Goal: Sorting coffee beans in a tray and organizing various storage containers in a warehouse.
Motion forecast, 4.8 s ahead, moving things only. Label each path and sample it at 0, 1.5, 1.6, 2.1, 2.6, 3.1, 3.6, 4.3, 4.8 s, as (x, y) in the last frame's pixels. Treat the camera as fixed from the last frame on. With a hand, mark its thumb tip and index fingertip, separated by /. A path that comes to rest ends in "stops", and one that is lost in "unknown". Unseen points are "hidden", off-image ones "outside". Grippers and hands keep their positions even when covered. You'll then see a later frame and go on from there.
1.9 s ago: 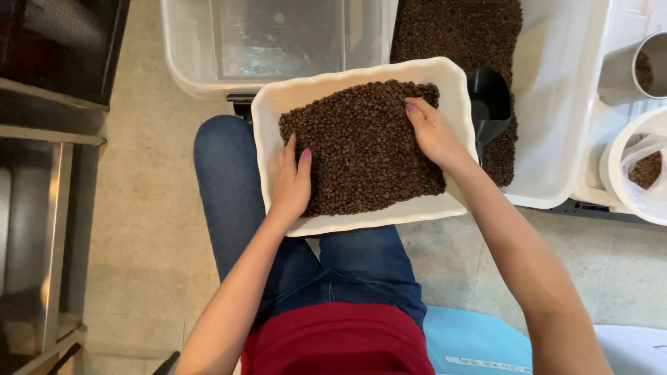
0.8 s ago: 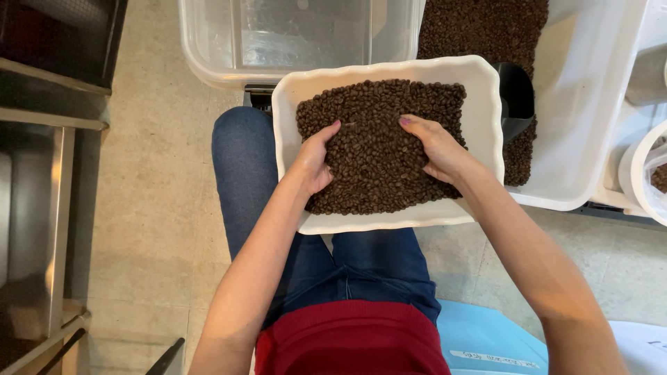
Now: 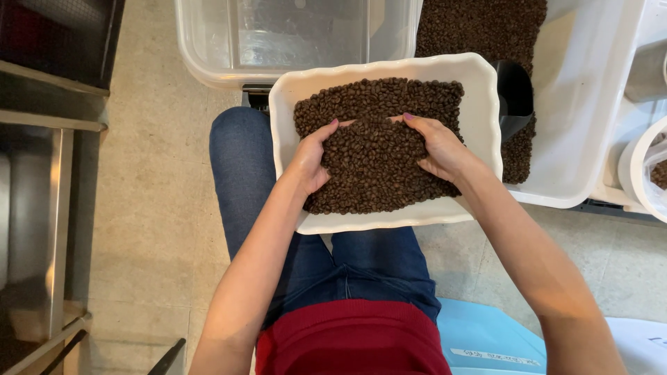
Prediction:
left hand: (340, 119)/(357, 123) (340, 122)/(353, 123) (342, 122)/(354, 123) (337, 128)/(354, 132) (338, 130)/(354, 134) (338, 128)/(353, 136) (326, 147)/(337, 134) (330, 129)/(334, 132) (333, 126)/(333, 133)
right hand: (400, 112)/(381, 120) (378, 150)/(371, 145) (377, 152)/(371, 146) (378, 159)/(368, 138) (376, 171)/(366, 159) (383, 155)/(377, 151) (442, 148)/(438, 137) (388, 132)/(393, 137) (387, 134)/(392, 134)

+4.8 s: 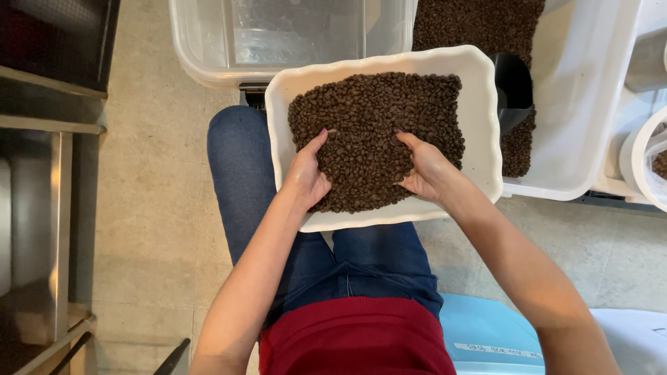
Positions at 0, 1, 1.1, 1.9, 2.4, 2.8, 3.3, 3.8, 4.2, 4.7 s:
left hand: (331, 123)/(331, 130) (326, 132)/(339, 134) (326, 132)/(341, 134) (321, 158)/(320, 139) (321, 161)/(320, 140) (332, 140)/(329, 136) (339, 133)/(341, 139) (333, 139)/(342, 140) (333, 138)/(339, 145) (334, 138)/(335, 149)
right hand: (386, 129)/(390, 129) (393, 131)/(389, 138) (393, 130)/(386, 138) (368, 207)/(356, 202) (369, 195)/(369, 189) (387, 151)/(391, 148) (372, 130)/(382, 129) (376, 129)/(385, 129) (382, 157)/(379, 130) (373, 170)/(368, 156)

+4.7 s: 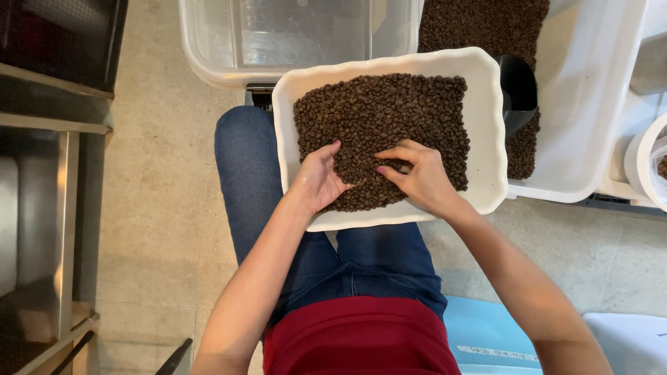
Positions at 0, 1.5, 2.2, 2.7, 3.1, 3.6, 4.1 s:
left hand: (342, 138)/(342, 149) (344, 157)/(351, 151) (342, 158)/(349, 152) (343, 158)/(351, 152) (344, 159)/(350, 152) (352, 157)/(349, 149) (364, 164)/(366, 143)
right hand: (380, 170)/(375, 156) (394, 194)/(383, 197) (400, 181)/(388, 190) (371, 194)/(364, 194) (371, 191)/(366, 192) (423, 164)/(423, 172) outside

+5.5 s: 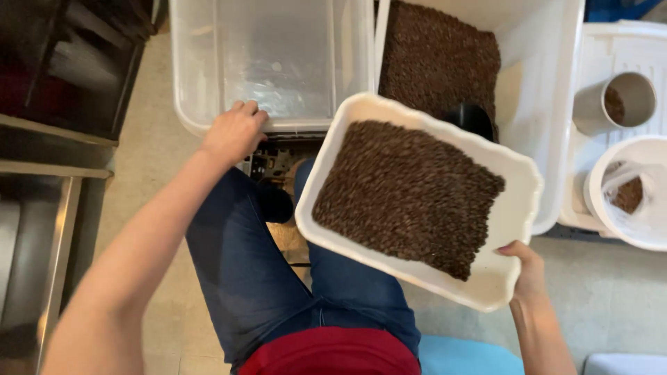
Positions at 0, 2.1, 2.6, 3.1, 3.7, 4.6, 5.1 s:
white scalloped tray: (419, 200) outside outside (464, 67) (529, 112) (448, 177) (444, 171)
batch of roasted coffee beans: (406, 196) (279, 72) (279, 72) (279, 72) hidden hidden hidden
clear bin lid with black latches: (273, 47) hidden hidden hidden (273, 5) (276, 7) (285, 36)
right hand: (497, 244)/(488, 218) (290, 28)/outside (383, 28)/outside (554, 151)/(565, 110) (565, 206)/(585, 166) (498, 214)/(498, 202) (494, 209)/(492, 204)

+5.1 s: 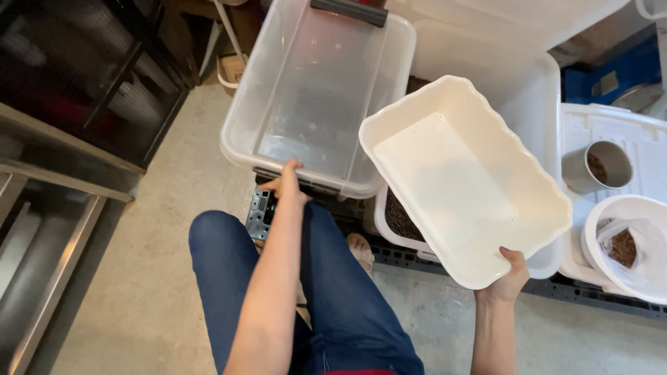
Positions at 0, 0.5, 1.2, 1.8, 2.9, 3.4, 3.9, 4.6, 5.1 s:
white scalloped tray: (464, 181) (412, 134) (382, 91) (221, 56) (199, 109) (77, 57) outside outside outside
clear bin lid with black latches: (318, 92) (310, 88) (304, 114) (317, 69) stops
left hand: (306, 164)/(264, 185) (298, 161)/(272, 195) (309, 179)/(293, 201) (157, 98)/(170, 95) outside outside outside/(15, 215) outside outside
right hand: (502, 231)/(500, 228) (452, 178)/(457, 163) (436, 118)/(445, 111) (283, 103)/(335, 83) outside/(285, 10) outside outside outside outside

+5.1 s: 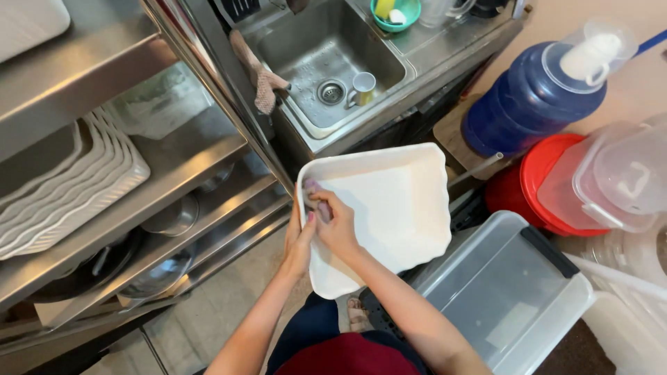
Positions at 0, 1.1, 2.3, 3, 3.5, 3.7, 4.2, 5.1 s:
white scalloped tray: (375, 217) (410, 239) (360, 198) (285, 256) (263, 271) (258, 289) (283, 325) outside
small purple-gray cloth: (316, 200) (440, 164) (409, 207) (329, 116) (300, 131) (296, 141) (264, 213) hidden
left hand: (319, 205)/(301, 182) (351, 252)/(324, 200) (336, 260)/(308, 218) (284, 281)/(261, 250) (246, 293)/(215, 269) (185, 326)/(168, 310) (142, 349)/(183, 319) (58, 213)/(36, 213)
right hand: (316, 213)/(311, 202) (440, 169)/(436, 168) (405, 214)/(404, 210) (336, 114)/(334, 93) (295, 145)/(289, 134) (319, 151)/(314, 142) (366, 268)/(347, 287) outside

